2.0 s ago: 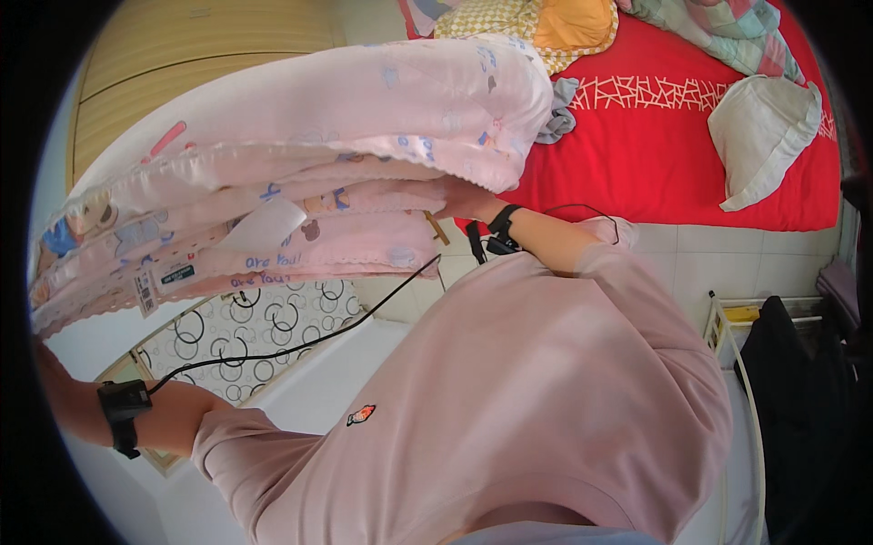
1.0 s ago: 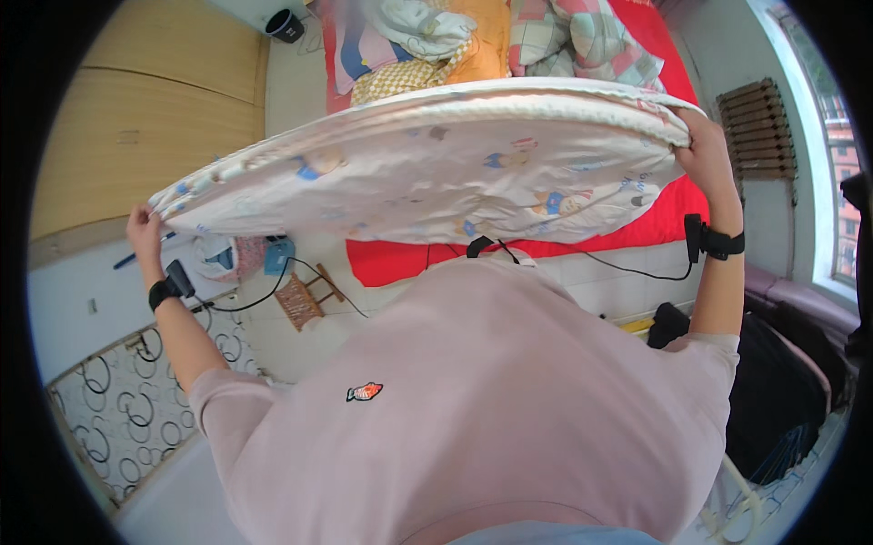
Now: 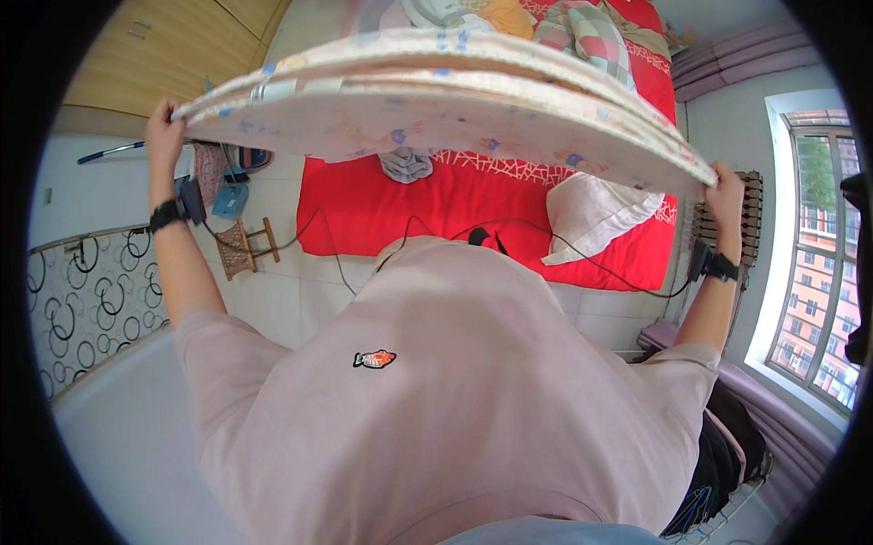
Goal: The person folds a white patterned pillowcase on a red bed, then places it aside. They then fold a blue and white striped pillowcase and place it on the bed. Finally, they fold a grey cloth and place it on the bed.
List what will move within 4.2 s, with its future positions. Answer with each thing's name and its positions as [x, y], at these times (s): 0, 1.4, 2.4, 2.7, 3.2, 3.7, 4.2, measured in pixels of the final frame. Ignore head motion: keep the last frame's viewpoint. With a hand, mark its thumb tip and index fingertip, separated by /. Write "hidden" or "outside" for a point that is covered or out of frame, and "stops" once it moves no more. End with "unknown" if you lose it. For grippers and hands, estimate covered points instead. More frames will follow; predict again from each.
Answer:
white bear-print blanket: [443, 109] [426, 183] [478, 216] [477, 210] [519, 170] [508, 133] [520, 216]
left hand: [179, 117]/[176, 117] [261, 213]/[260, 210] [490, 176]/[506, 184] [477, 148]/[480, 150] [430, 105]/[442, 106] [333, 174]/[367, 135] [403, 192]/[411, 154]
right hand: [709, 180]/[710, 175] [552, 236]/[549, 226] [508, 300]/[511, 304] [515, 306]/[521, 302] [608, 262]/[625, 241] [797, 218]/[806, 187] unknown

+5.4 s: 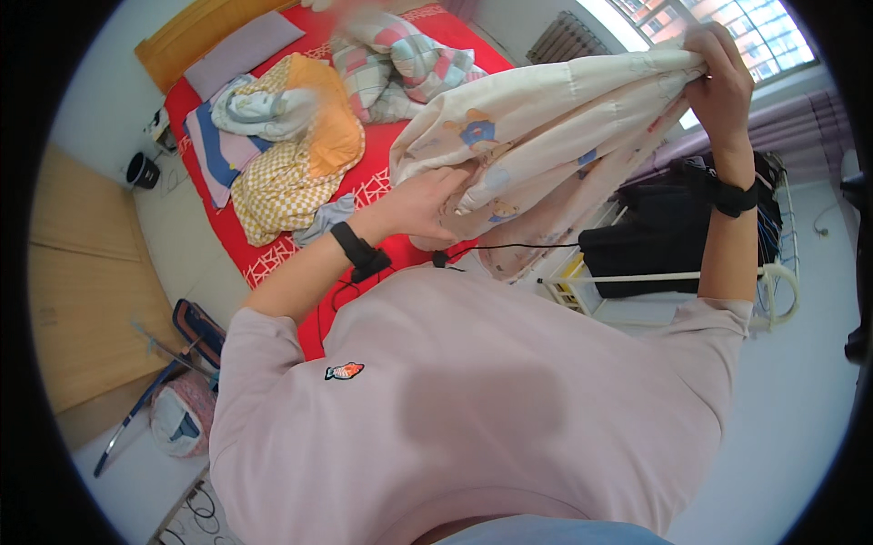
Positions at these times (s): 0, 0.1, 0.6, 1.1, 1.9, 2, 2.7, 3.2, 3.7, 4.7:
white bear-print blanket: [546, 150] [550, 150] [523, 145] [447, 135] [471, 90] [499, 85] [495, 90] [491, 89] [488, 103] [406, 69]
left hand: [451, 232]/[470, 171] [458, 216]/[467, 152] [358, 121]/[372, 95] [242, 157]/[237, 139] [305, 219]/[279, 190] [389, 235]/[389, 207] [381, 170]/[373, 157] [332, 180]/[332, 168] [337, 238]/[333, 217] [76, 237]/[79, 205]
right hand: [700, 61]/[692, 41] [706, 66]/[701, 48] [710, 115]/[699, 83] [644, 105]/[634, 95] [595, 9]/outside outside [601, 18]/[595, 6] [613, 8]/outside [599, 2]/outside outside

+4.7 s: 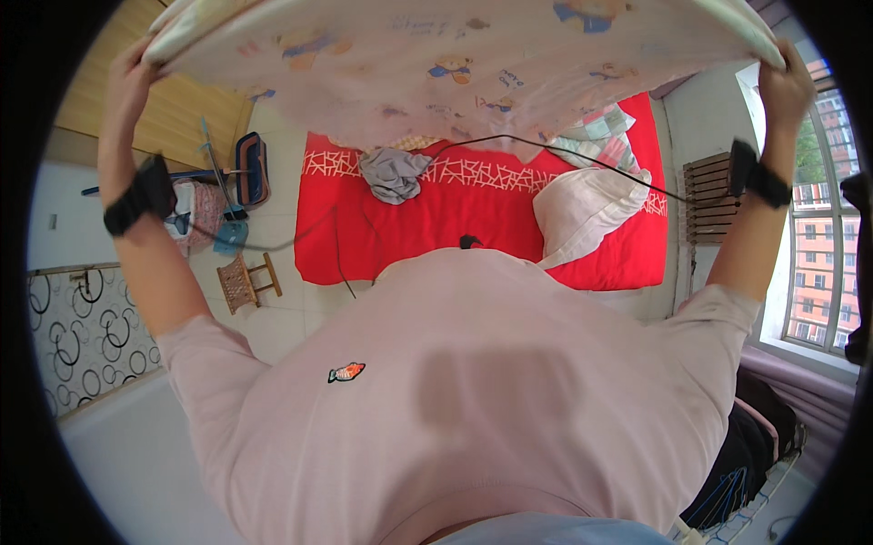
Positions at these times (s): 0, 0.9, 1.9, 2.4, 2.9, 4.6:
white bear-print blanket: [457, 65] [411, 201] [420, 202] [413, 187] [411, 182] [379, 191]
left hand: [157, 55]/[173, 33] [294, 235]/[301, 228] [344, 212]/[334, 206] [351, 162]/[354, 151] [338, 152]/[340, 146] [334, 264]/[339, 272]
right hand: [761, 45]/[765, 40] [547, 233]/[541, 229] [507, 271]/[512, 277] [480, 161]/[482, 144] [496, 150]/[500, 147] [347, 108]/[354, 107]

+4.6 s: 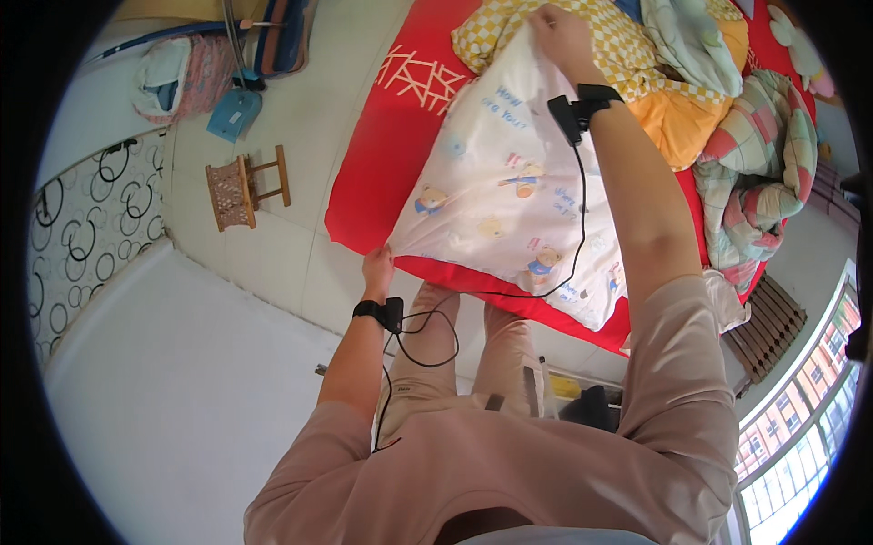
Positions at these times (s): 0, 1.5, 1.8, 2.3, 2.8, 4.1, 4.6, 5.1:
white bear-print blanket: [511, 191] [565, 198] [608, 230] [620, 256] [591, 265] [568, 231] [566, 229] [564, 217]
left hand: [387, 240]/[391, 255] [538, 104]/[519, 79] [485, 288]/[496, 230] [427, 343]/[431, 319] [380, 366]/[388, 340] [469, 132]/[455, 110] [446, 103]/[445, 96] [457, 111]/[442, 101]
right hand: [526, 19]/[535, 21] [650, 201]/[668, 178] [652, 239]/[658, 227] [625, 302]/[627, 289] [583, 373]/[568, 358] [635, 251]/[644, 232] [638, 247]/[644, 224] [644, 224]/[671, 206]

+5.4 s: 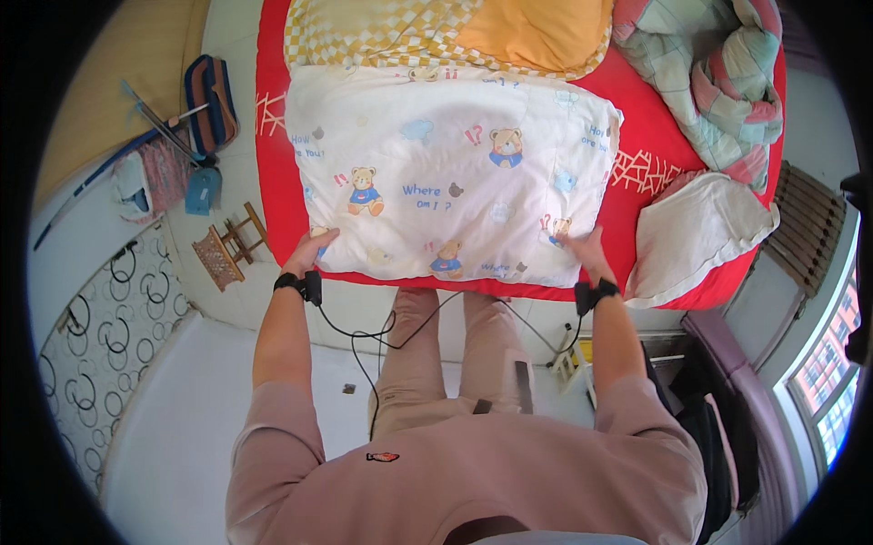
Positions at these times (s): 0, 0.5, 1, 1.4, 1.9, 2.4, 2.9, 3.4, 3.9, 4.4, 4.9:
white bear-print blanket: [450, 174] [464, 196] [508, 201] [558, 185] [552, 191] [326, 193] [312, 186] [308, 192] stops
white pillow: [698, 234] [698, 234] [698, 234] [698, 234] [698, 234] [698, 234] [698, 234] [697, 232] [714, 273] [737, 307] [718, 238]
left hand: [338, 227]/[332, 221] [342, 261]/[338, 251] [484, 316]/[478, 246] [583, 273]/[589, 229] [509, 225]/[492, 191] [263, 261]/[242, 226] [397, 270]/[382, 235] [448, 249]/[444, 245] [692, 280]/[672, 278] [809, 368]/[835, 319] [738, 369]/[759, 349]
right hand: [557, 235]/[584, 224] [581, 276]/[591, 261] [524, 267]/[519, 240] [607, 257]/[611, 241] [581, 268]/[578, 247] [417, 317]/[410, 256] [474, 280]/[472, 263] [666, 266]/[676, 275] [710, 330]/[718, 296] [751, 400]/[751, 378] [769, 363]/[767, 354]

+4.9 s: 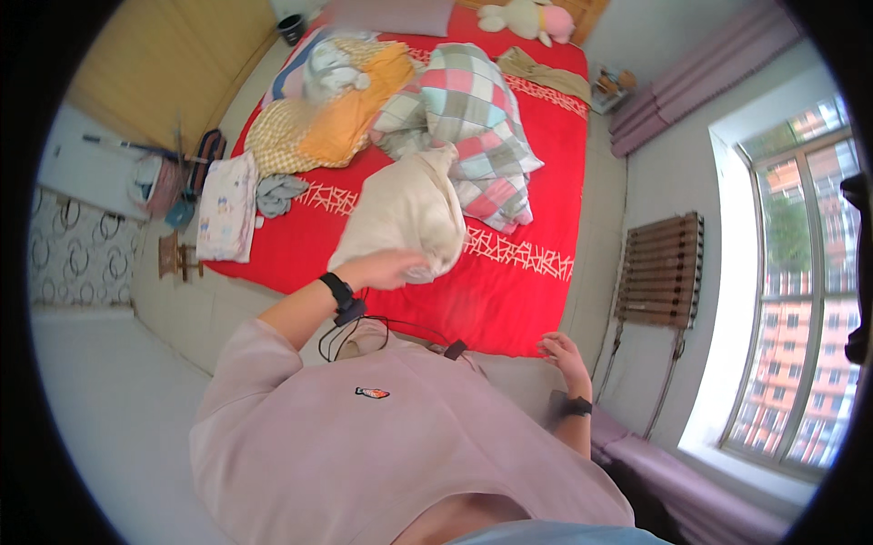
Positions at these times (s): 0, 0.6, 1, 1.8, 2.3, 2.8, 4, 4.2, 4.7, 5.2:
white pillow: [405, 218] [415, 232] stops
blue and pink striped pillow: [293, 71] [293, 71] [293, 71] [308, 80] [282, 80] [273, 157] [563, 344] [596, 330] [653, 316] [699, 260]
left hand: [405, 280]/[424, 260] [255, 232]/[250, 216] [238, 221]/[231, 189] [262, 226]/[254, 209] [259, 225]/[251, 202] [255, 194]/[284, 204] [574, 322]/[578, 323] [607, 294]/[606, 297] [650, 276]/[649, 272] [699, 235]/[696, 239]
right hand: [544, 340]/[542, 336] [389, 226]/[393, 225] [287, 94]/[291, 95] [328, 95]/[343, 92] [310, 46]/[312, 45] [377, 143]/[378, 149] [607, 474]/[618, 461] [651, 458]/[652, 450] [719, 404]/[706, 382] [732, 289]/[722, 282]

